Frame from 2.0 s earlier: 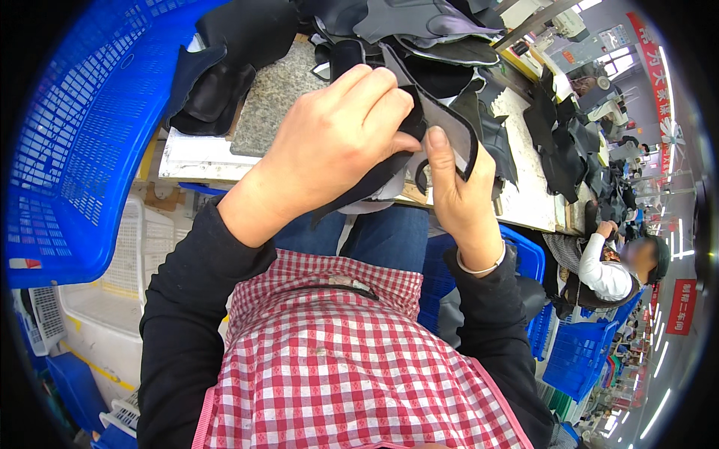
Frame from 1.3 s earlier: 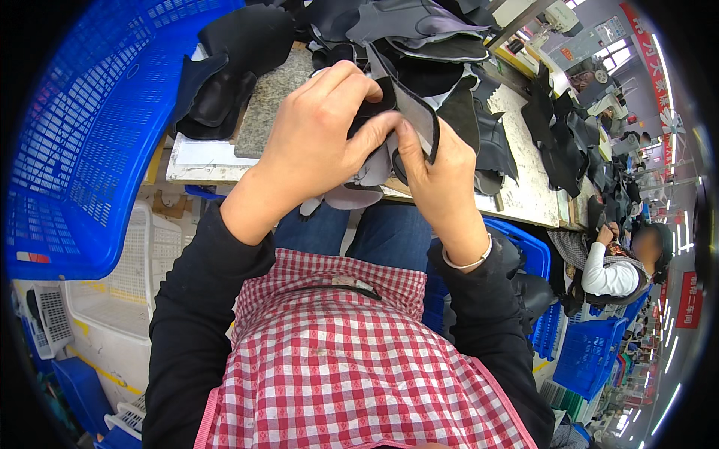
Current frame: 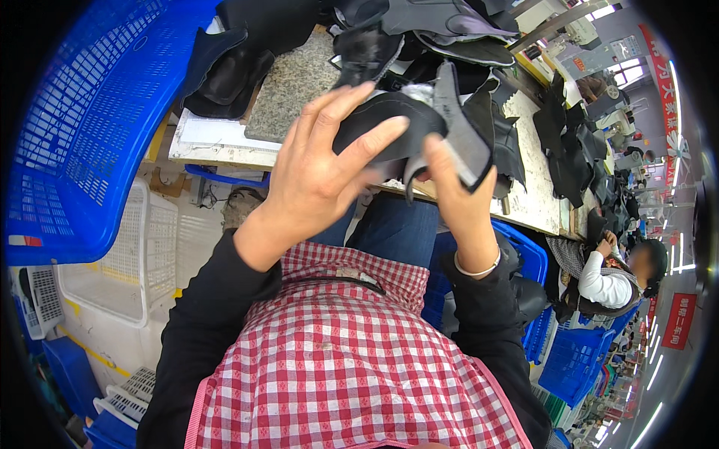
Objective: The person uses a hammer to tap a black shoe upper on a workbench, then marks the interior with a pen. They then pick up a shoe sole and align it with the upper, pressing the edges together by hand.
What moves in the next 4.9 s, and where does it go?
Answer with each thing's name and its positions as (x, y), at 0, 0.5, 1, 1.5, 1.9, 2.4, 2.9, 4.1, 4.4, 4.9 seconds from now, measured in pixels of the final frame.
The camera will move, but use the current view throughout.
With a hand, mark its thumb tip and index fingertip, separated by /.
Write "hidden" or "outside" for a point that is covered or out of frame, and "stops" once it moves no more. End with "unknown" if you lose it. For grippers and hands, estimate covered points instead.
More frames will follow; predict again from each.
black leather shoe upper: (407, 118) (349, 137) (333, 172) (334, 218) (368, 247) (377, 229) (387, 231) (369, 222) (374, 223) (378, 222)
left hand: (366, 176)/(386, 122) (292, 125)/(293, 119) (306, 184)/(292, 136) (310, 267)/(318, 261) (339, 279)/(345, 275) (357, 280)/(364, 271) (366, 249)/(363, 194) (396, 176)/(379, 177) (398, 172)/(376, 179) (401, 173)/(381, 177)
right hand: (421, 159)/(430, 134) (404, 183)/(413, 167) (392, 185)/(391, 168) (403, 298)/(403, 286) (391, 309)/(396, 290) (406, 278)/(413, 268) (404, 265)/(406, 257) (378, 288)/(383, 283) stops

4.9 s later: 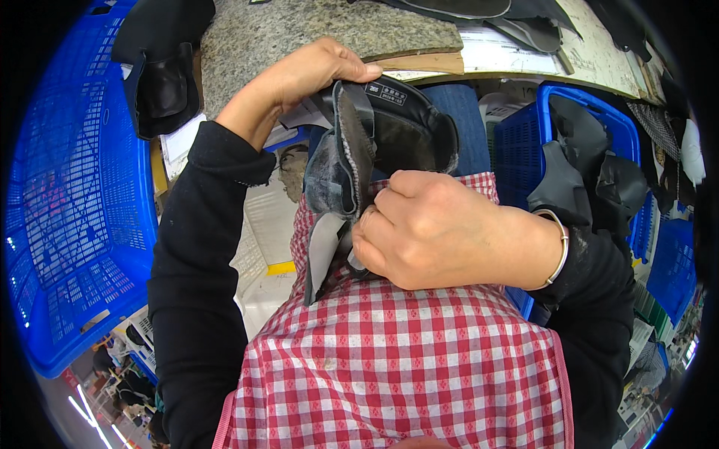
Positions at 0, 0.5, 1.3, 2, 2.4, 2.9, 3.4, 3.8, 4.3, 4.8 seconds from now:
black leather shoe upper: (368, 152) (422, 136) (395, 202) (392, 201) (381, 170) (380, 179) (385, 185) (388, 186) (384, 179) (388, 175)
left hand: (380, 75)/(364, 90) (383, 220)/(363, 153) (357, 170)/(360, 155) (346, 185)/(352, 171) (374, 166)/(376, 170) (371, 165)/(380, 170) (372, 177)/(380, 166) (373, 181)/(380, 170) (374, 192)/(373, 182) (398, 190)/(401, 173)
right hand: (391, 240)/(396, 230) (429, 193)/(433, 187) (373, 195)/(370, 170) (386, 204)/(387, 187) (396, 206)/(393, 199) (402, 187)/(397, 175) (398, 179)/(404, 158) (400, 178)/(407, 157) (424, 171)/(432, 145) (422, 180)/(428, 155)

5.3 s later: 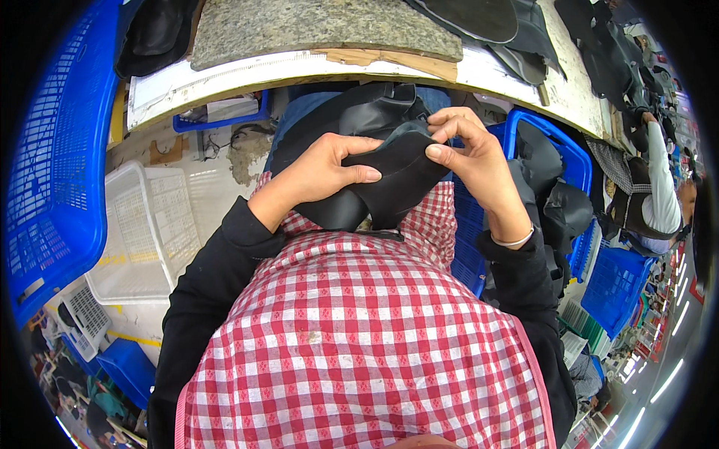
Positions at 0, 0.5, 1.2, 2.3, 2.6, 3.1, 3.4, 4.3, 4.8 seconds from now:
black leather shoe upper: (376, 155) (382, 151) (391, 151) (378, 131) outside outside (283, 7) outside outside
left hand: (378, 176)/(389, 151) (380, 176)/(391, 151) (398, 161)/(410, 138) (339, 160)/(330, 140) (242, 38)/outside (154, 33)/outside (180, 61)/(175, 24) (240, 50)/(247, 29) (273, 75)/(278, 47)
right hand: (428, 147)/(436, 143) (425, 146)/(437, 147) (421, 167)/(429, 142) (431, 169)/(445, 144) (266, 85)/(255, 44) outside (342, 21)/(338, 21) (260, 75)/(289, 47) (324, 52)/(357, 45)

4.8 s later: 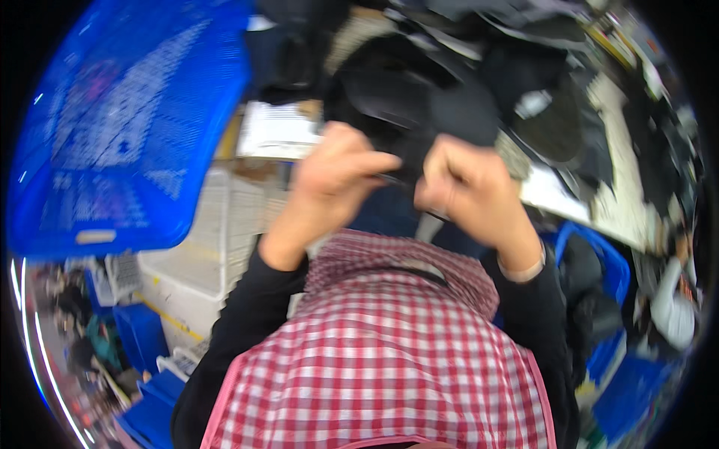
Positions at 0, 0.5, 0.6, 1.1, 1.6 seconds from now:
black leather shoe upper: (407, 110) (430, 128) (445, 137) (479, 136) (431, 112)
left hand: (383, 182)/(393, 167) (417, 197)/(420, 194) (431, 207)/(430, 202) (417, 191)/(419, 187) (382, 169)/(401, 152)
right hand: (425, 182)/(448, 181) (450, 189)/(462, 214) (470, 183)/(476, 206) (599, 182)/(585, 174) (518, 181)/(480, 188)

